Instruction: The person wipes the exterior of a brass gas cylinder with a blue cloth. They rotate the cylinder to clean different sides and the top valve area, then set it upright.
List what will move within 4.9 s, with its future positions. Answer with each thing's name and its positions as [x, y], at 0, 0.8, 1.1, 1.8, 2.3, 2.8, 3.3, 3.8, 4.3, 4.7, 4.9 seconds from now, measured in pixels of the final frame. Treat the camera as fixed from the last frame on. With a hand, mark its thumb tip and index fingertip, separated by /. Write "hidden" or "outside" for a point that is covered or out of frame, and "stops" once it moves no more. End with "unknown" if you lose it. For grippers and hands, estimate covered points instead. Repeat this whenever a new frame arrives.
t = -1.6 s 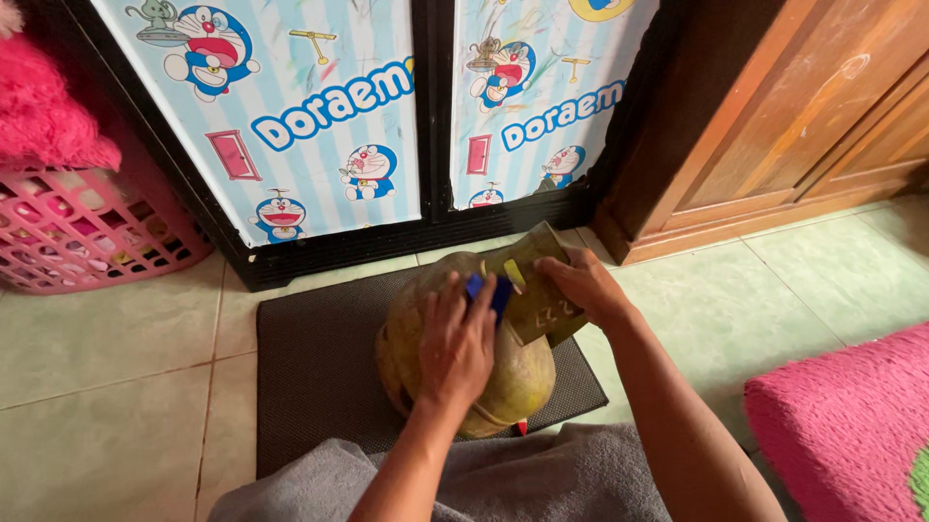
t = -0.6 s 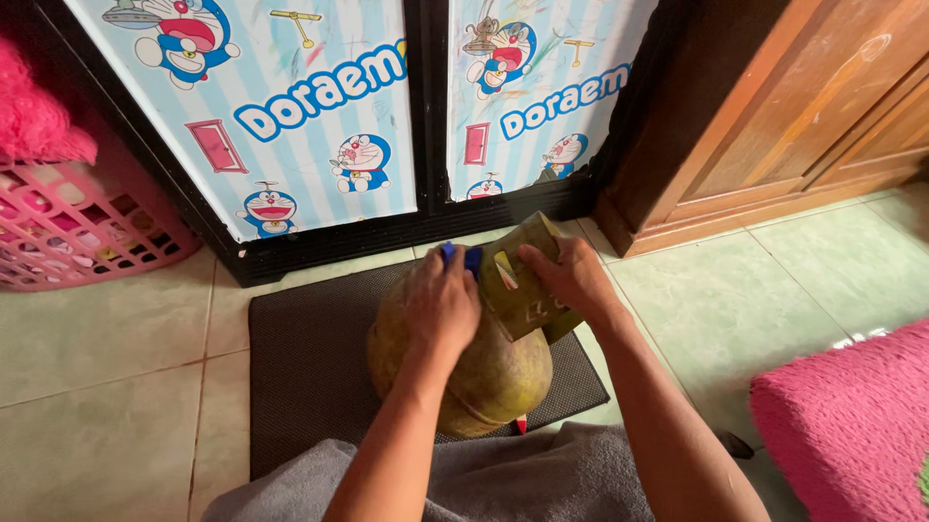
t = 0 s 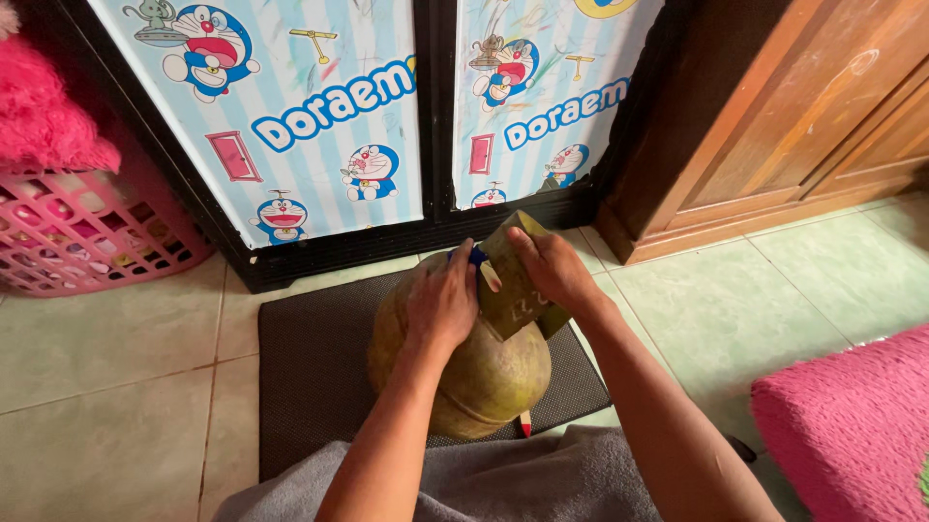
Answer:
yellow-green gas cylinder: [476, 334] [468, 316] [466, 324] [438, 323] [436, 327] [450, 327] [448, 327] [445, 325] stops
blue cloth: [476, 257] [483, 344] [383, 295] [484, 346] [460, 336] [387, 319] [410, 325] [418, 338] [446, 340] [409, 339] [444, 339]
left hand: [475, 265]/[473, 235] [489, 362]/[486, 327] [376, 299]/[375, 286] [492, 363]/[496, 326] [465, 354]/[455, 314] [390, 328]/[374, 295] [418, 340]/[403, 307] [424, 357]/[407, 324] [455, 363]/[440, 326] [425, 353]/[403, 318] [450, 354]/[432, 320]
right hand: [512, 230]/[517, 260] [505, 225]/[530, 228] [483, 224]/[512, 226] [430, 226]/[457, 221] [411, 239]/[437, 230] [403, 224]/[435, 232] [407, 233]/[445, 244] stops

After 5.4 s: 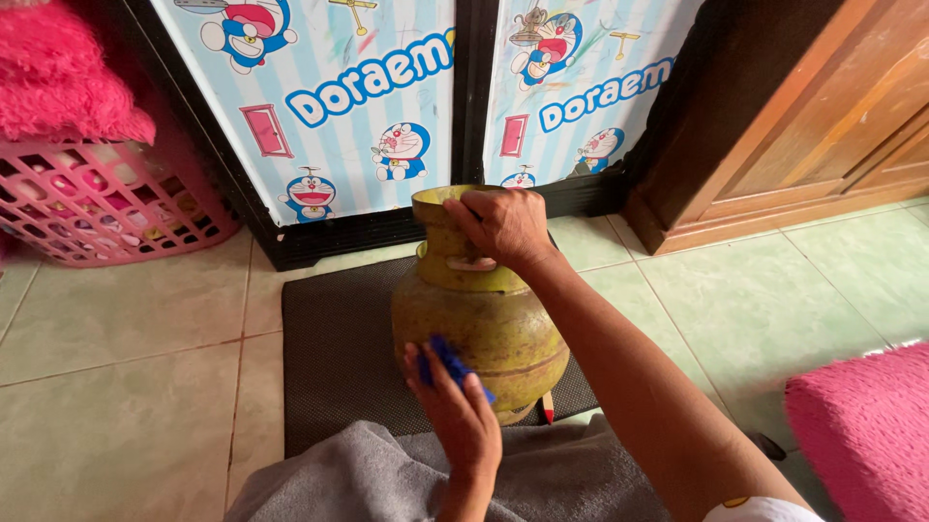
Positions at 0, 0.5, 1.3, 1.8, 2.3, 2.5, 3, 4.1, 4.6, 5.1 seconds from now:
blue cloth: [451, 365] [514, 284] [495, 285] [537, 276] [528, 285] [532, 266] [514, 274] [557, 318] [561, 324] [541, 313]
left hand: [463, 374]/[423, 346] [520, 279]/[471, 214] [498, 250]/[477, 201] [514, 246]/[476, 196] [498, 253]/[459, 200] [493, 256]/[453, 203] [521, 257]/[450, 193] [498, 249]/[428, 194] [510, 259]/[447, 217] [504, 257]/[444, 230]
right hand: [448, 202]/[477, 221] [460, 201]/[458, 206] [503, 310]/[508, 267] [544, 306]/[543, 289] [541, 306]/[528, 286] [536, 277]/[529, 258] [513, 288]/[516, 262] [553, 317]/[555, 311] [565, 315]/[566, 304] [544, 321]/[548, 285]

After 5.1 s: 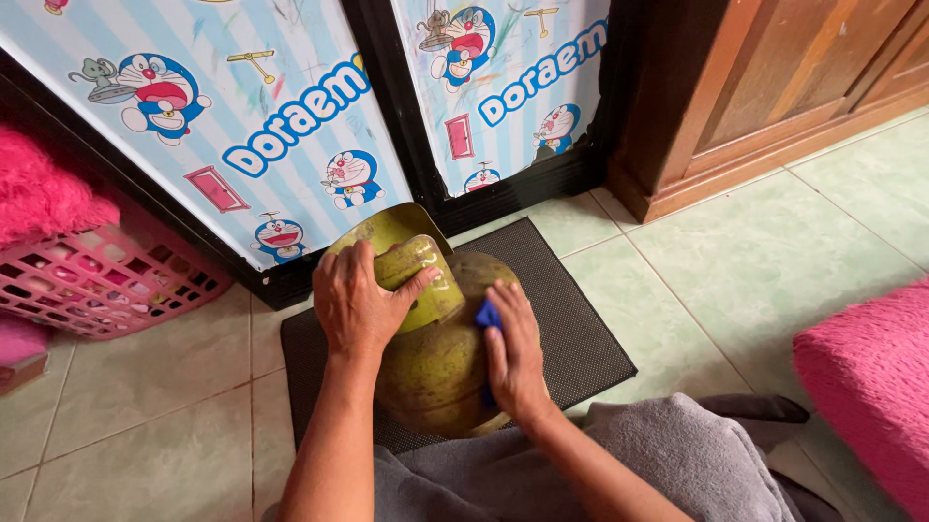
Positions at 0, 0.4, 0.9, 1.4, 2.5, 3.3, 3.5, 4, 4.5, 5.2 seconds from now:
yellow-green gas cylinder: [436, 325] [432, 323] [434, 323] [436, 321] [424, 318] [430, 308] [436, 307] [429, 308] [413, 312] [412, 312]
blue cloth: [489, 319] [489, 290] [466, 299] [449, 312] [522, 324] [457, 310] [457, 297] [458, 296] [485, 309] [512, 274]
left hand: [437, 271]/[372, 256] [426, 260]/[385, 258] [413, 254]/[386, 262] [422, 257]/[398, 264] [389, 258]/[366, 266] [417, 254]/[394, 262] [428, 254]/[408, 262] [421, 251]/[399, 264] [366, 262]/[351, 278] [375, 261]/[359, 277]
right hand: [493, 327]/[493, 289] [491, 297]/[489, 265] [468, 311]/[465, 273] [455, 324]/[450, 286] [531, 308]/[524, 293] [460, 326]/[469, 282] [462, 306]/[463, 267] [468, 308]/[467, 272] [485, 319]/[502, 286] [515, 271]/[502, 274]

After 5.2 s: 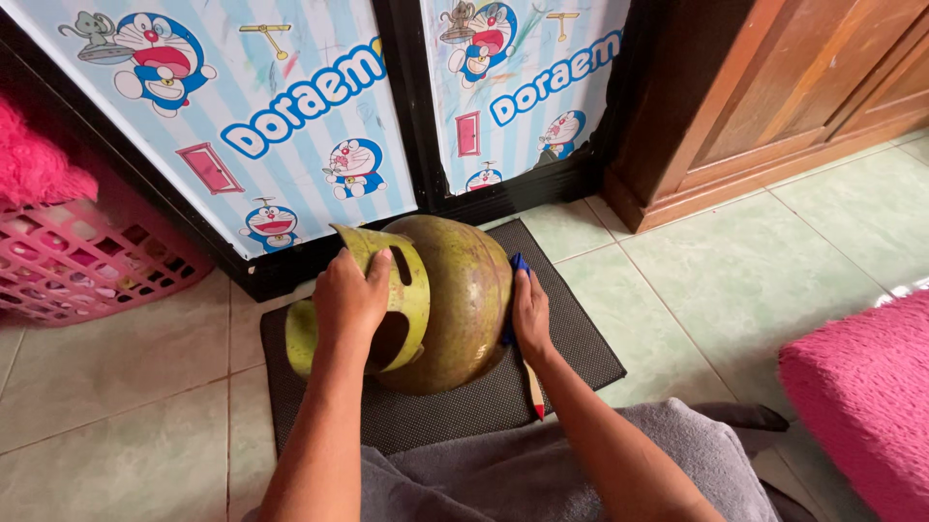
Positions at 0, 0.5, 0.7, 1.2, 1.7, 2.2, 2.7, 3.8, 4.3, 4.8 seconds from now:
yellow-green gas cylinder: [415, 304] [435, 305] [441, 301] [414, 313] [405, 306] [439, 311] [447, 298] [447, 298] [439, 298] [446, 292]
blue cloth: [518, 271] [537, 304] [539, 314] [508, 319] [498, 302] [509, 285] [483, 349] hidden [515, 263] [479, 178]
left hand: [387, 250]/[368, 266] [432, 270]/[417, 275] [460, 260]/[440, 264] [447, 269]/[432, 281] [435, 232]/[421, 249] [498, 240]/[484, 259] [368, 330]/[339, 298] [356, 365]/[359, 340] [408, 256]/[351, 232] [402, 269]/[360, 233]
right hand: [523, 267]/[507, 270] [541, 295]/[521, 297] [541, 296]/[520, 295] [510, 302]/[488, 303] [508, 290]/[507, 275] [508, 295]/[515, 264] [457, 388]/[432, 365] [514, 347]/[493, 342] [521, 246]/[519, 219] [486, 181]/[472, 168]

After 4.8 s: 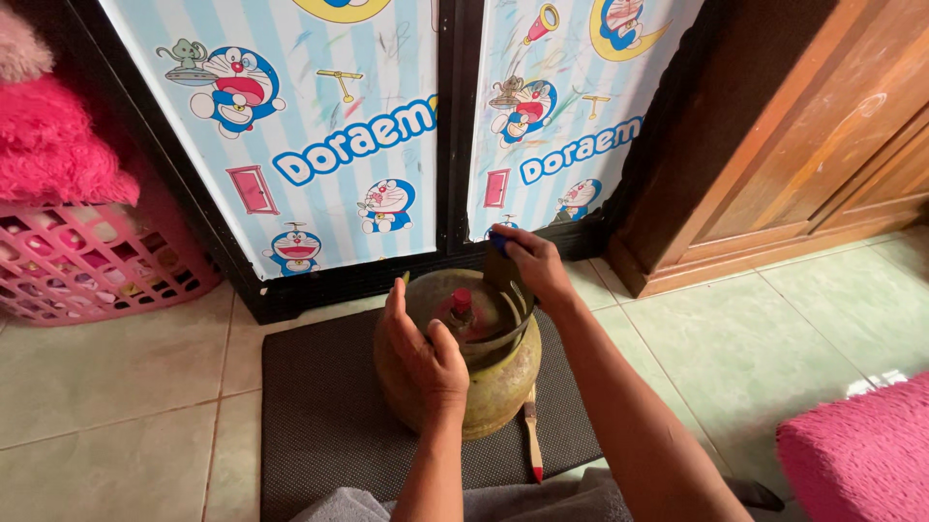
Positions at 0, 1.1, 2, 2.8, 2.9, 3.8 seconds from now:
blue cloth: [501, 239] [454, 357] [529, 368] [525, 342] [522, 342] hidden
left hand: [429, 320]/[395, 280] [466, 402]/[396, 354] [467, 404]/[393, 356] [477, 378]/[395, 341] [477, 363]/[390, 328] [478, 374]/[397, 340]
right hand: [508, 243]/[495, 229] [418, 391]/[391, 369] [544, 353]/[537, 328] [536, 338]/[534, 311] [528, 346]/[532, 319] [530, 315]/[522, 298]

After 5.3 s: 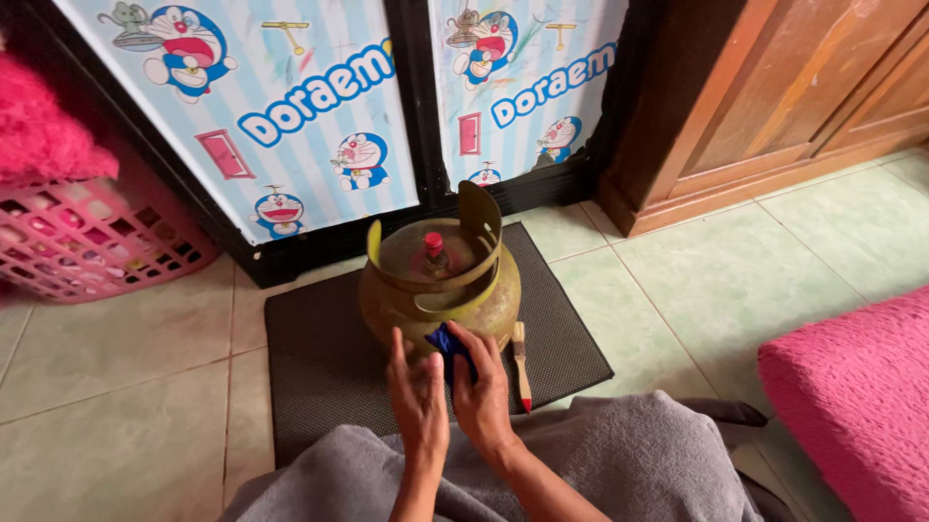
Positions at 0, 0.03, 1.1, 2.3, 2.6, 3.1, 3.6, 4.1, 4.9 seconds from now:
blue cloth: [449, 348] [446, 348] [367, 267] [359, 318] [440, 394] [453, 361] [429, 277] [465, 271] [464, 261]
left hand: [431, 356]/[397, 331] [429, 358]/[404, 335] [366, 274]/[353, 255] [354, 329]/[365, 318] [424, 379]/[434, 370] [428, 347]/[456, 335] [429, 304]/[409, 255] [421, 291]/[359, 250] [418, 287]/[356, 264]
right hand: [458, 358]/[451, 327] [451, 361]/[445, 331] [462, 316]/[461, 291] [458, 318]/[459, 292] [456, 319]/[456, 291] [454, 396]/[437, 350] [437, 292]/[416, 266] [471, 279]/[458, 265] [485, 265]/[466, 258]

